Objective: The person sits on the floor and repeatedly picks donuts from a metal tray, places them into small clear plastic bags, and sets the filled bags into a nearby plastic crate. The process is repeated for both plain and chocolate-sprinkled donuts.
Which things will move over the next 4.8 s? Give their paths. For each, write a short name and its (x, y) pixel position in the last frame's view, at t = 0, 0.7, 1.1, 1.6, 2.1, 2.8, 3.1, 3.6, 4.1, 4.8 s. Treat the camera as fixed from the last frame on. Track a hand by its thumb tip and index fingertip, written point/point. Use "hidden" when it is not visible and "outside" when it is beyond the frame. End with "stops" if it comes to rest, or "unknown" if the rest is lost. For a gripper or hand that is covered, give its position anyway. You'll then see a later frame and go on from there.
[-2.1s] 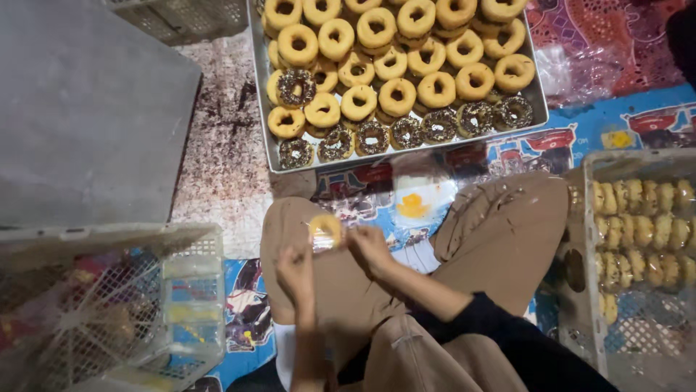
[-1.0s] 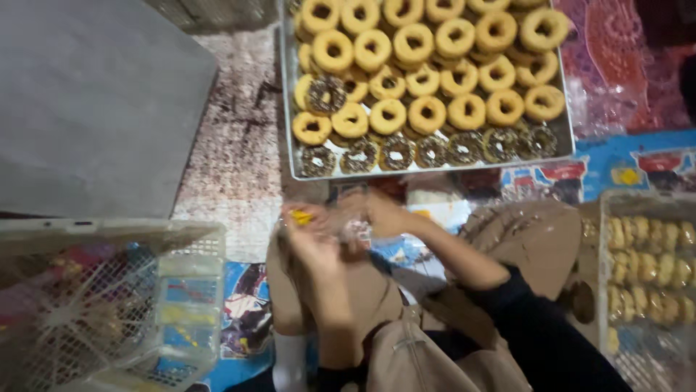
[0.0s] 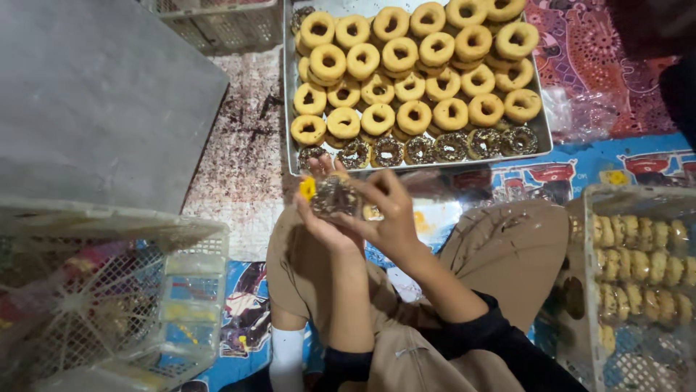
chocolate-sprinkled donut: (336, 199) (369, 235) (384, 226) (380, 228) (380, 237) (361, 290) (339, 261) (377, 210) stops
clear bag with yellow logo: (324, 195) (368, 234) (387, 231) (383, 230) (380, 239) (361, 288) (340, 261) (375, 211) (381, 208) (381, 208)
clear bag with yellow logo: hidden hidden hidden hidden hidden hidden hidden (413, 223) (404, 215) (365, 197)
left hand: (299, 197)/(309, 169) (318, 227)/(329, 205) (376, 255)/(377, 248) (369, 264)/(376, 251) (358, 249)/(359, 243) (344, 248)/(344, 253) (322, 256)/(319, 259) (362, 219)/(352, 218) (408, 226)/(397, 212) (343, 187)/(351, 184)
right hand: (338, 217)/(346, 182) (369, 241)/(345, 214) (403, 243)/(392, 230) (401, 254)/(399, 240) (422, 221)/(426, 209) (382, 273)/(377, 254) (358, 256)/(357, 256) (409, 215)/(420, 208) (416, 199)/(417, 195) (398, 220)/(398, 200)

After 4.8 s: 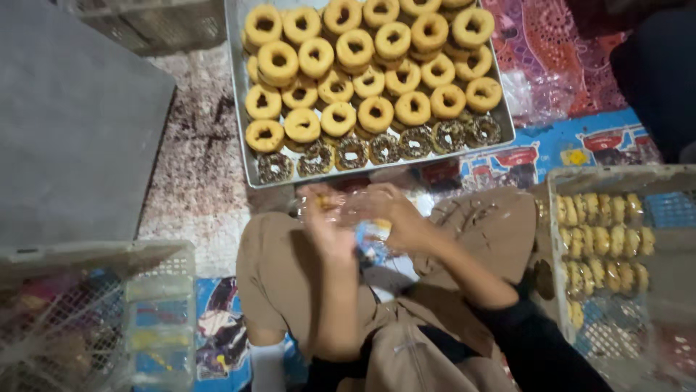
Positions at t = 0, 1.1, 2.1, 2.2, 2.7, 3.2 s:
chocolate-sprinkled donut: (375, 113) (336, 233) (400, 237) (408, 243) (325, 247) (350, 218)
clear bag with yellow logo: (332, 204) (320, 218) (396, 234) (400, 240) (324, 241) (351, 221)
left hand: (308, 196)/(316, 191) (312, 222)/(289, 182) (397, 245)/(397, 238) (390, 249)/(387, 242) (303, 229)/(299, 232) (339, 219)/(325, 222)
right hand: (368, 223)/(365, 203) (364, 246)/(359, 210) (406, 250)/(404, 238) (421, 233)/(415, 219) (336, 219)/(336, 221) (354, 213)/(362, 205)

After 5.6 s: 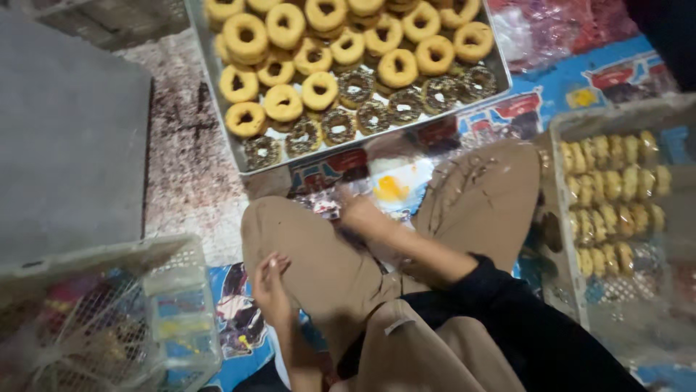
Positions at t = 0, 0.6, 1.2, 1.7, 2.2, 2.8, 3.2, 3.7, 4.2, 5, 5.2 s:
chocolate-sprinkled donut: (320, 90) (320, 90) (299, 94) (287, 205) (305, 212) (337, 226) (298, 228) (311, 206) (331, 191) stops
chocolate-sprinkled donut: (397, 68) (397, 68) (397, 68) (397, 68) (397, 68) (397, 68) (397, 68) (397, 68) (397, 68) (386, 72) (375, 70)
clear bag with yellow logo: hidden (372, 186) (232, 217) (273, 201) (310, 224) (334, 231) (296, 223) (310, 207) (331, 191) stops
clear bag with yellow logo: hidden hidden hidden hidden hidden hidden hidden (374, 183) (373, 177) (277, 196) (259, 196)
left hand: (275, 262)/(279, 256) (373, 185)/(348, 167) (206, 223)/(213, 212) (260, 199)/(259, 176) (299, 210)/(300, 193) (327, 242)/(317, 232) (269, 189)/(271, 192) (296, 215)/(291, 216) (364, 173)/(356, 166) (248, 187)/(256, 180) (243, 193)/(255, 183)
right hand: (349, 217)/(350, 209) (384, 199)/(375, 191) (299, 100)/(298, 83) (315, 217)/(310, 187) (339, 233)/(330, 224) (354, 226)/(351, 213) (324, 206)/(317, 182) (378, 172)/(383, 168) (375, 148)/(378, 140) (377, 90)/(371, 66) (379, 89)/(383, 59)

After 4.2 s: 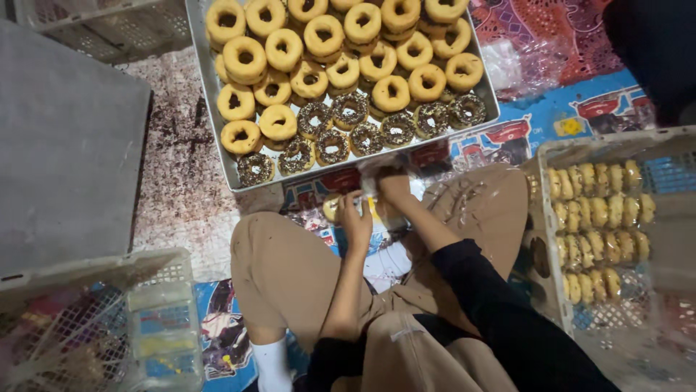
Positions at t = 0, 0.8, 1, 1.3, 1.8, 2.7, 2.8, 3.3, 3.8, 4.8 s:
chocolate-sprinkled donut: (390, 93) (386, 104) (375, 103) (342, 230) (336, 238) (296, 299) (313, 275) (314, 250) (325, 218) (325, 218)
chocolate-sprinkled donut: (426, 82) (426, 82) (426, 82) (426, 82) (426, 82) (426, 82) (426, 82) (426, 82) (426, 82) (400, 125)
clear bag with yellow logo: (375, 203) (284, 224) (266, 224) (299, 214) (325, 257) (287, 311) (309, 277) (313, 253) (325, 218) (325, 218)
clear bag with yellow logo: hidden hidden hidden hidden hidden hidden hidden hidden (372, 202) (300, 213)
left hand: (366, 197)/(358, 190) (255, 214)/(262, 206) (250, 219)/(261, 209) (281, 206)/(294, 194) (321, 219)/(296, 200) (279, 241)/(280, 232) (283, 217)/(287, 214) (301, 257)/(300, 258) (362, 200)/(344, 192) (272, 205)/(286, 200)
right hand: (376, 173)/(378, 166) (378, 121)/(372, 99) (381, 119)/(383, 93) (355, 244)/(361, 207) (348, 231)/(343, 218) (409, 233)/(397, 214) (369, 238)/(357, 219) (355, 230)/(356, 231) (382, 204)/(381, 202) (391, 145)/(402, 121)

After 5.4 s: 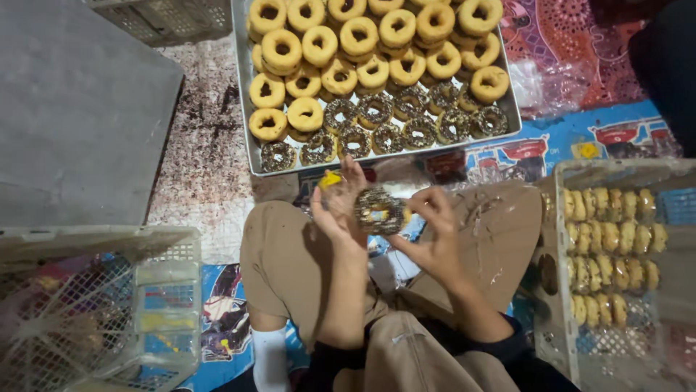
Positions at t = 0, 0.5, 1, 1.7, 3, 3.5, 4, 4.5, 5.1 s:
chocolate-sprinkled donut: (378, 211) (373, 214) (403, 241) (379, 243) (347, 200) (489, 226) (695, 298) hidden hidden
clear bag with yellow logo: (336, 186) (360, 206) (382, 226) (367, 235) (344, 206) (447, 228) (673, 301) hidden hidden
clear bag with yellow logo: hidden hidden hidden hidden hidden hidden hidden (400, 220) (448, 190)
left hand: (320, 186)/(340, 165) (345, 198)/(341, 185) (385, 253)/(379, 245) (365, 251)/(362, 243) (334, 199)/(316, 200) (427, 228)/(432, 207) (386, 224)/(396, 217) (323, 257)/(310, 244) (450, 227)/(447, 210)
right hand: (390, 234)/(403, 197) (388, 215)/(386, 202) (396, 254)/(394, 239) (386, 255)/(382, 242) (344, 201)/(358, 196) (441, 243)/(468, 210) (655, 285)/outside (400, 208)/(400, 203) (443, 235)/(439, 210)

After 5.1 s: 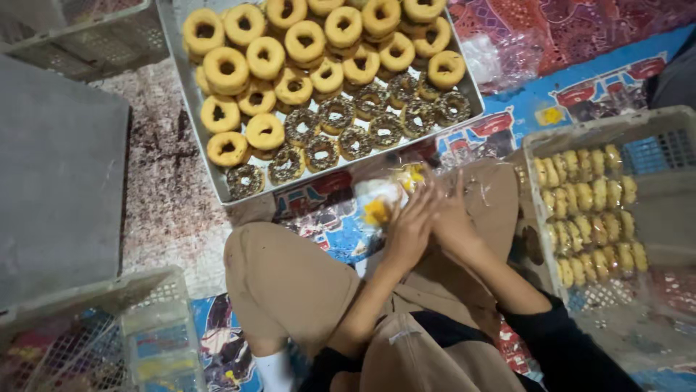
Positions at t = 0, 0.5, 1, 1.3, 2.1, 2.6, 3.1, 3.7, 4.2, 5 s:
chocolate-sprinkled donut: (446, 70) (438, 72) (325, 208) (341, 215) (323, 297) (305, 268) (310, 236) (315, 199) (315, 199) hidden
chocolate-sprinkled donut: (265, 132) (265, 132) (265, 132) (265, 132) (265, 132) (265, 132) (265, 132) (265, 132) (267, 117) (295, 213)
clear bag with yellow logo: (413, 177) (306, 211) (317, 212) (334, 223) (316, 308) (305, 271) (310, 236) (315, 199) (315, 199) hidden
clear bag with yellow logo: hidden hidden hidden hidden hidden hidden (365, 215) (388, 172) (205, 244) (282, 221)
left hand: (421, 213)/(416, 197) (271, 205)/(282, 198) (293, 209)/(300, 190) (312, 216)/(296, 201) (293, 281)/(293, 272) (285, 272)/(271, 274) (341, 199)/(331, 198) (387, 215)/(386, 198) (181, 254)/(194, 237) (271, 225)/(243, 204)
right hand: (418, 222)/(409, 197) (427, 80)/(452, 63) (346, 233)/(346, 202) (342, 223)/(339, 213) (394, 205)/(391, 186) (327, 251)/(326, 257) (367, 201)/(366, 185) (387, 213)/(390, 185) (264, 132)/(263, 103) (302, 225)/(295, 209)

